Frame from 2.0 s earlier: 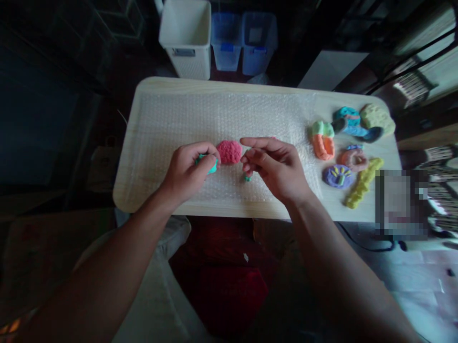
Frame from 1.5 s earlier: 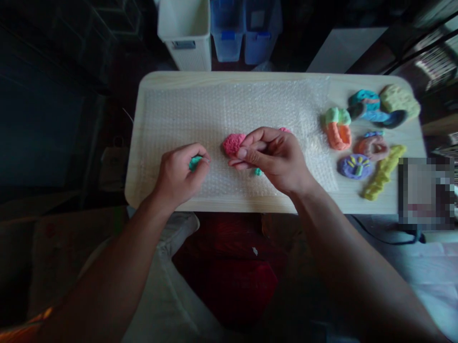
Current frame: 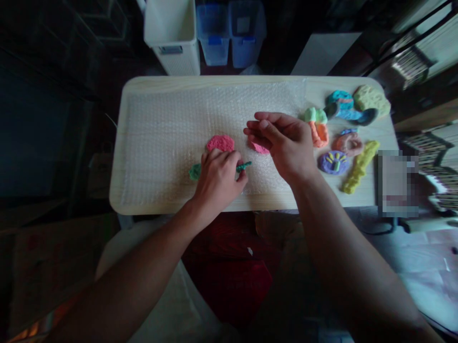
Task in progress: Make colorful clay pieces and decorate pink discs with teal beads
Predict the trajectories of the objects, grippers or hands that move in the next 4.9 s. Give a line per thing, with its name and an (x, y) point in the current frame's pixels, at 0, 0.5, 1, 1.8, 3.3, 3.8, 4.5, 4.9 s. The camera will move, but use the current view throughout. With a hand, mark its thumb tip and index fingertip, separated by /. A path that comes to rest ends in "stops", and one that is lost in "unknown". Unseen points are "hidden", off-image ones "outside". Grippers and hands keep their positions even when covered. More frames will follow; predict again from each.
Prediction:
strip of teal clay beads: (243, 167) (204, 137) (189, 126) (184, 124) stops
left hand: (241, 170)/(243, 167) (223, 142)/(223, 145) (214, 135)/(211, 136) stops
right hand: (258, 117)/(261, 118) (234, 132)/(243, 135) (227, 139)/(227, 147) (220, 157)/(224, 157) (218, 156)/(225, 155) (232, 136)/(230, 139) (235, 144)/(233, 142) (233, 150)/(248, 147)

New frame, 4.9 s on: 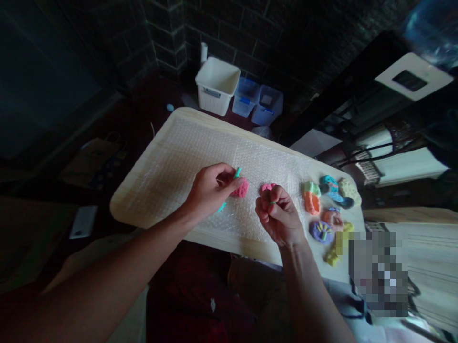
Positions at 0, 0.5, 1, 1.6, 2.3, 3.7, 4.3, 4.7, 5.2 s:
right hand: (269, 206)/(273, 203) (272, 201)/(268, 205) (270, 198)/(265, 203) (262, 193)/(257, 203) (257, 198)/(260, 194) (266, 189)/(254, 196) (264, 193)/(254, 194) (261, 204)/(264, 201) (267, 190)/(258, 195)

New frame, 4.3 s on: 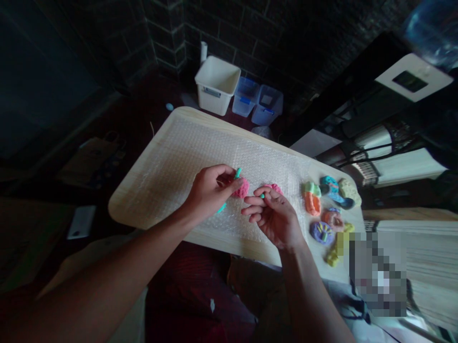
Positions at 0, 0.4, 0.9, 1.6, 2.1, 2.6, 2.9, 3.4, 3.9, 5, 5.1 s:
strip of teal clay beads: (238, 173) (237, 174) (239, 175) (250, 186) (257, 191) (256, 191) (256, 191) (255, 192) (255, 196) (255, 204) (253, 205)
tiny teal clay bead: (263, 196) (266, 201) (264, 197) (269, 189) (261, 193) (260, 195) (259, 194) hidden hidden hidden hidden
left hand: (244, 181)/(241, 181) (244, 181)/(241, 181) (248, 184)/(242, 183) (257, 195)/(253, 188) (262, 203)/(257, 198) (261, 203)/(258, 198) (260, 203)/(257, 199) (262, 203)/(258, 201) (263, 200)/(259, 202) (256, 211)/(253, 212) (255, 211)/(252, 212)
right hand: (265, 194)/(255, 195) (262, 205)/(266, 202) (268, 192)/(259, 196) (268, 193)/(272, 186) (260, 198)/(262, 194) (263, 196)/(262, 192) (261, 196)/(261, 194) (260, 197)/(259, 195) (261, 198)/(259, 196) (260, 204)/(255, 198) (258, 205)/(254, 202)

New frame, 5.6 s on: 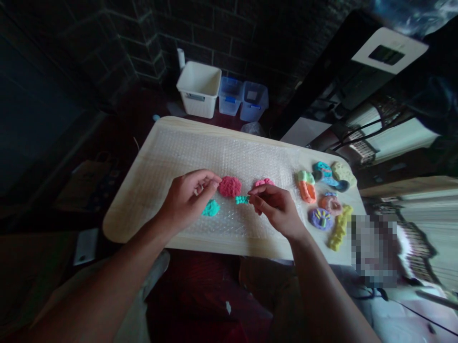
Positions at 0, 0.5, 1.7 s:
teal clay lump: (210, 209) (213, 207) (228, 204)
left hand: (219, 186)/(223, 186) (216, 212)/(225, 202) (232, 207)/(238, 193)
right hand: (251, 198)/(249, 198) (250, 205)/(248, 209) (234, 210)/(228, 206)

